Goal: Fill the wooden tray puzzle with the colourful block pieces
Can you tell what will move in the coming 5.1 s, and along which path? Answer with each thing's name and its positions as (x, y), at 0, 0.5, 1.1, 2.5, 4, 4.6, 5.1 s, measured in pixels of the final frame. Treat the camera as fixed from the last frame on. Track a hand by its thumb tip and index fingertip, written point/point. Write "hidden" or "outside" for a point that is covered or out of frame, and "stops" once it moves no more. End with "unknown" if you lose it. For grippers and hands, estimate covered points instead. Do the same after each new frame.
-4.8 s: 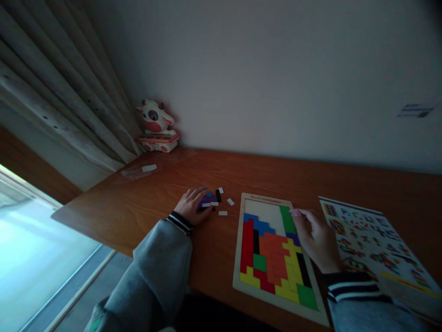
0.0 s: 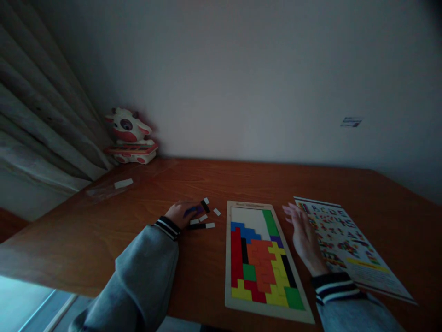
blue angular block: (193, 209) (192, 214) (194, 209) (212, 219) (261, 239) stops
left hand: (196, 211)/(202, 205) (196, 218)/(201, 210) (200, 215)/(202, 205) (209, 218)/(214, 212) (255, 253)/(258, 245) (216, 208)/(211, 200) (210, 207)/(206, 199)
right hand: (295, 215)/(289, 205) (297, 214)/(289, 206) (289, 200)/(283, 191) (271, 209)/(265, 199) (264, 230)/(263, 223) (274, 213)/(272, 207) (274, 212)/(273, 205)

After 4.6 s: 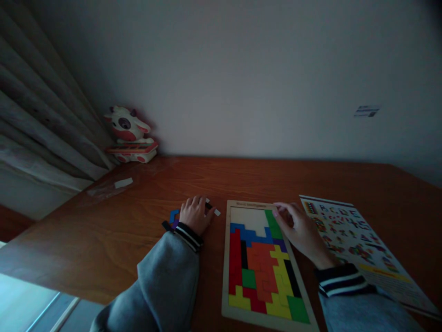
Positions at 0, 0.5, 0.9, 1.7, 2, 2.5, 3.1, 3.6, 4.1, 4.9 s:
black bar block: (209, 207) (204, 203) (203, 204) (257, 214) (261, 214) (262, 215) (260, 217) (265, 218) (265, 218) (267, 221)
left hand: (215, 207)/(209, 198) (209, 207)/(205, 197) (211, 210)/(207, 197) (255, 225)/(261, 223) (248, 236)/(267, 224) (248, 233)/(266, 224) (248, 232)/(261, 231) (248, 234)/(267, 229) (251, 229)/(264, 228) (249, 229)/(256, 227)
right hand: (276, 213)/(274, 206) (276, 212)/(275, 204) (277, 212)/(275, 204) (273, 213)/(270, 208) (274, 214)/(270, 208) (270, 217)/(264, 213) (267, 222)/(258, 212) (274, 220)/(262, 210) (267, 221)/(263, 209) (269, 218)/(265, 211)

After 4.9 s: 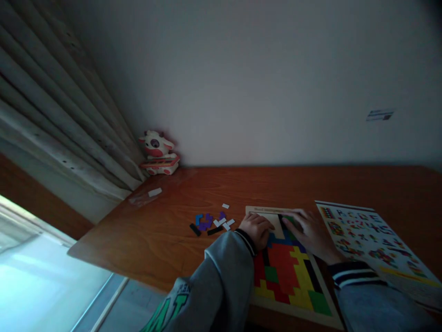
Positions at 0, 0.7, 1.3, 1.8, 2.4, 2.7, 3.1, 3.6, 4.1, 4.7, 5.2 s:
black bar block: (195, 230) (195, 230) (195, 230) (195, 230) (195, 230) (194, 229) (195, 230) (192, 222) (226, 206) (270, 215) (288, 209)
left hand: (267, 231)/(273, 230) (259, 227)/(265, 226) (254, 232)/(261, 229) (227, 223)/(230, 217) (206, 236)/(206, 216) (204, 237)/(202, 218) (201, 236)/(198, 223) (194, 222)/(197, 219) (220, 206)/(225, 207) (244, 228)/(249, 223) (222, 227)/(223, 215)
right hand: (285, 221)/(281, 215) (285, 223)/(283, 219) (286, 222)/(284, 217) (288, 222)/(285, 217) (288, 222)/(286, 218) (287, 222)/(286, 218) (287, 223)/(285, 218) (287, 221)/(285, 217) (270, 214)/(266, 206) (279, 223)/(276, 223) (297, 217)/(295, 218)

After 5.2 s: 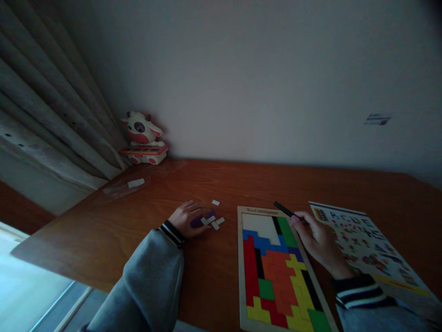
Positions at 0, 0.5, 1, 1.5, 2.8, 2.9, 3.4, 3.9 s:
black bar block: (284, 209) (278, 213) (278, 216) (278, 214) (268, 217) (268, 218) (264, 209) (264, 223)
black bar block: (202, 229) (202, 229) (202, 229) (202, 229) (207, 231) (208, 231) (238, 215) (247, 218)
left hand: (210, 227)/(213, 213) (202, 232)/(205, 216) (197, 227)/(204, 220) (201, 223)/(204, 215) (212, 235)/(218, 227) (212, 233)/(218, 225) (234, 219)/(240, 215) (253, 228)/(253, 225)
right hand: (293, 219)/(290, 220) (287, 224)/(287, 224) (288, 225)/(288, 227) (288, 224)/(287, 226) (282, 227)/(277, 223) (282, 226)/(277, 222) (275, 214)/(271, 212) (272, 228)/(266, 226)

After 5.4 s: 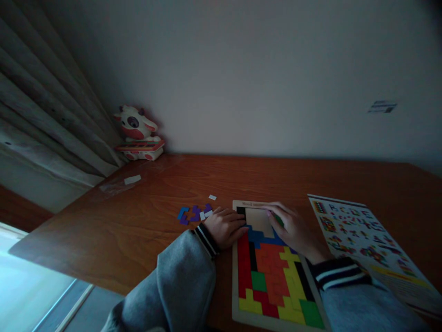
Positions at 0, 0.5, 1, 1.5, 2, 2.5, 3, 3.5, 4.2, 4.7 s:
blue L-shaped block: (182, 213) (182, 213) (182, 213) (182, 213) (182, 213) (182, 213) (182, 213) (187, 218) (185, 211) (223, 210)
purple T-shaped block: (195, 210) (197, 206) (198, 203) stops
left hand: (247, 229)/(247, 223) (215, 217)/(216, 207) (202, 222)/(206, 210) (204, 220)/(206, 210) (216, 223)/(220, 210) (184, 219)/(188, 206) (190, 225)/(194, 213) (190, 222)/(194, 213) (192, 218)/(190, 207) (233, 209)/(235, 208)
right hand: (268, 214)/(260, 208) (277, 208)/(272, 204) (273, 210)/(270, 206) (273, 210)/(270, 206) (273, 211)/(269, 206) (273, 211)/(269, 207) (273, 211)/(269, 207) (272, 211)/(269, 207) (273, 211)/(269, 207) (268, 214)/(264, 208)

